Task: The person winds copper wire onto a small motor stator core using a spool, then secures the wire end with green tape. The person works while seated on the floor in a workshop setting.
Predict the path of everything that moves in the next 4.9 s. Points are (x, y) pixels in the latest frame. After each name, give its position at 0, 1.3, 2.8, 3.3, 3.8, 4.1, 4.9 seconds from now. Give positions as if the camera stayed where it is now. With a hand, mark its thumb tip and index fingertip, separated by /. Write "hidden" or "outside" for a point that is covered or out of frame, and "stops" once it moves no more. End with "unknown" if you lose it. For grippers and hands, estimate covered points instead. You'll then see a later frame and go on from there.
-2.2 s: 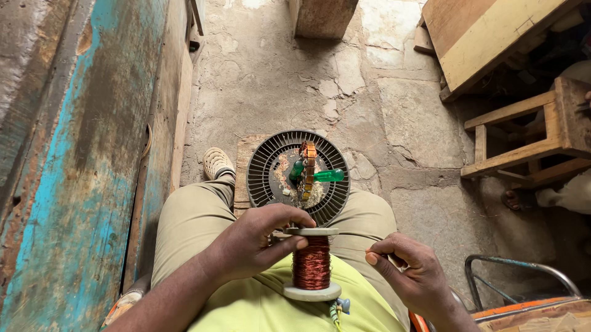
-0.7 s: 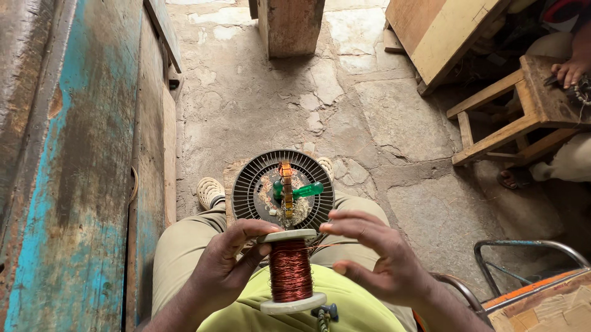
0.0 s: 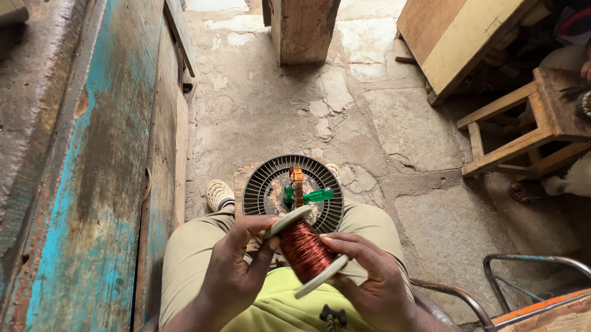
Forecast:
spool of copper wire: (306, 251) (307, 279) (302, 311) (303, 316) (310, 322) (312, 318) (306, 314)
left hand: (274, 242)/(272, 223) (295, 278)/(305, 231) (308, 290)/(324, 263) (300, 313)/(327, 276) (310, 326)/(333, 294) (310, 322)/(334, 295) (314, 321)/(335, 276)
right hand: (323, 280)/(325, 241) (355, 279)/(344, 274) (370, 293)/(361, 276) (365, 294)/(360, 278) (390, 325)/(373, 287) (402, 312)/(395, 277) (427, 249)/(424, 242)

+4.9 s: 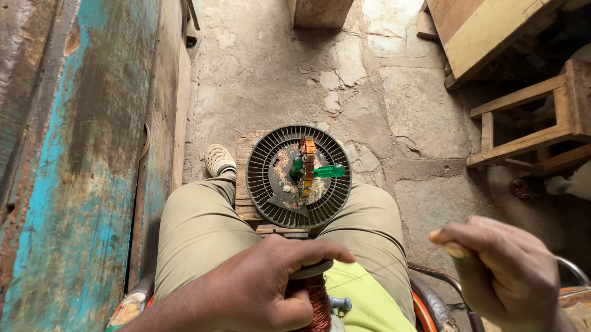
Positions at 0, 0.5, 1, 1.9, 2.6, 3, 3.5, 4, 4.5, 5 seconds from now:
spool of copper wire: (314, 300) (311, 296) (307, 294) (336, 257) (331, 268) (343, 261) (329, 205) (326, 183) (320, 190) (332, 239)
left hand: (323, 308)/(347, 264) (311, 292)/(346, 211) (307, 292)/(334, 205) (311, 239)/(315, 218) (309, 251)/(310, 237) (301, 241)/(300, 224) (292, 183)/(290, 154) (294, 163)/(288, 139) (293, 183)/(293, 164) (305, 219)/(315, 194)
right hand: (448, 247)/(445, 240) (388, 195)/(389, 186) (349, 233)/(351, 234) (315, 267)/(304, 232) (347, 255)/(354, 241) (328, 229)/(327, 216) (341, 214)/(340, 191) (314, 223)/(320, 213) (320, 237)/(317, 230) (337, 215)/(343, 204)

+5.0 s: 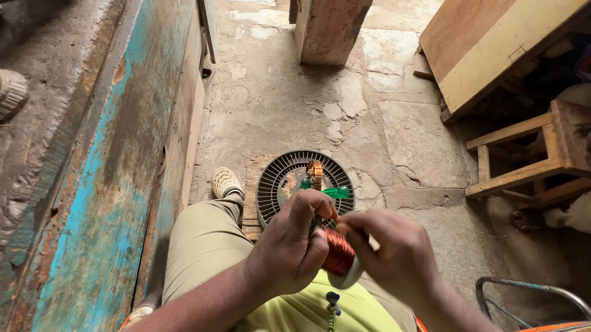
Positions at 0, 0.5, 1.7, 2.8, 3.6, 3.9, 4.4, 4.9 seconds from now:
spool of copper wire: (338, 253) (338, 224) (328, 208) (334, 248) (329, 248) (330, 239) (333, 257) (340, 259)
left hand: (314, 234)/(323, 211) (307, 198)/(305, 178) (299, 185)/(308, 170) (301, 221)/(306, 207) (308, 231)/(321, 211) (310, 224)/(319, 206) (311, 233)/(320, 211) (298, 241)/(304, 217)
right hand: (343, 232)/(348, 222) (325, 243)/(323, 228) (307, 293)/(291, 266) (330, 250)/(322, 229) (334, 238)/(339, 227) (326, 264)/(331, 241) (336, 226)/(343, 222) (336, 233)/(326, 228)

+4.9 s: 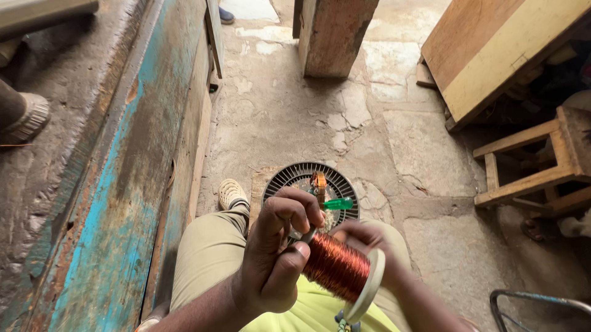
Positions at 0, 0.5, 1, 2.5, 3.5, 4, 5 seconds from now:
spool of copper wire: (338, 267) (325, 224) (333, 266) (340, 224) (326, 250) (328, 254) (325, 254)
left hand: (296, 249)/(302, 226) (307, 221)/(307, 207) (303, 264)/(303, 244) (338, 259)/(327, 196) (289, 239)/(297, 246) (297, 245)/(291, 247) (304, 239)/(293, 231)
right hand: (338, 241)/(328, 237) (319, 277)/(315, 258) (329, 228)/(318, 225) (352, 235)/(328, 236) (344, 245)/(324, 230) (346, 256)/(332, 233) (325, 269)/(335, 234)

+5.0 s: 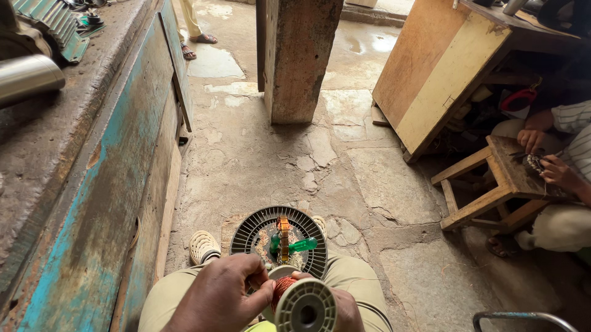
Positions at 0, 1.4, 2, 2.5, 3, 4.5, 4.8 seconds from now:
spool of copper wire: (295, 299) (280, 306) (327, 265) (333, 261) (327, 269) (282, 269) (300, 310)
left hand: (272, 286)/(262, 278) (268, 282)/(267, 287) (282, 327)/(286, 242) (290, 301)/(282, 254) (294, 315)/(279, 264) (273, 314)/(270, 255) outside/(290, 288)
right hand: (298, 314)/(305, 276) (292, 315)/(289, 277) (338, 280)/(325, 257) (350, 270)/(323, 263) (337, 288)/(331, 262) (295, 321)/(291, 306) (301, 290)/(308, 281)

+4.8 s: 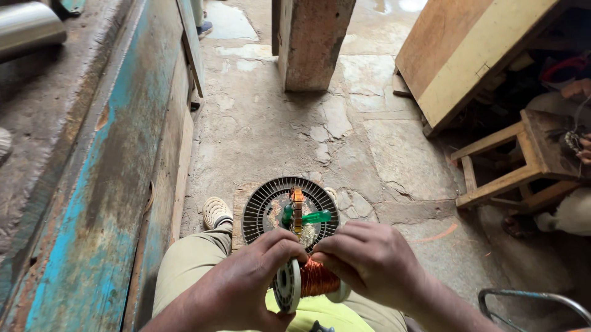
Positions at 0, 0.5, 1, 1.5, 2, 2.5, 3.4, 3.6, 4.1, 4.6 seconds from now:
spool of copper wire: (314, 279) (323, 289) (325, 264) (322, 310) (304, 286) (303, 274) (327, 301) (306, 259) (300, 258) (305, 266)
left hand: (289, 319)/(304, 257) outside/(313, 259) (301, 310)/(298, 235) outside/(317, 273) (282, 320)/(309, 256) (281, 324)/(300, 250) (286, 329)/(300, 263) (281, 307)/(295, 248) (280, 313)/(289, 251) (290, 309)/(293, 256)
right hand: (316, 259)/(323, 250) (322, 262)/(331, 256) (318, 281)/(311, 267) (331, 269)/(327, 262) (338, 297)/(337, 288) (329, 315)/(329, 301) (331, 282)/(324, 283) (323, 318)/(325, 311) (322, 316)/(322, 311) (331, 322)/(331, 313)

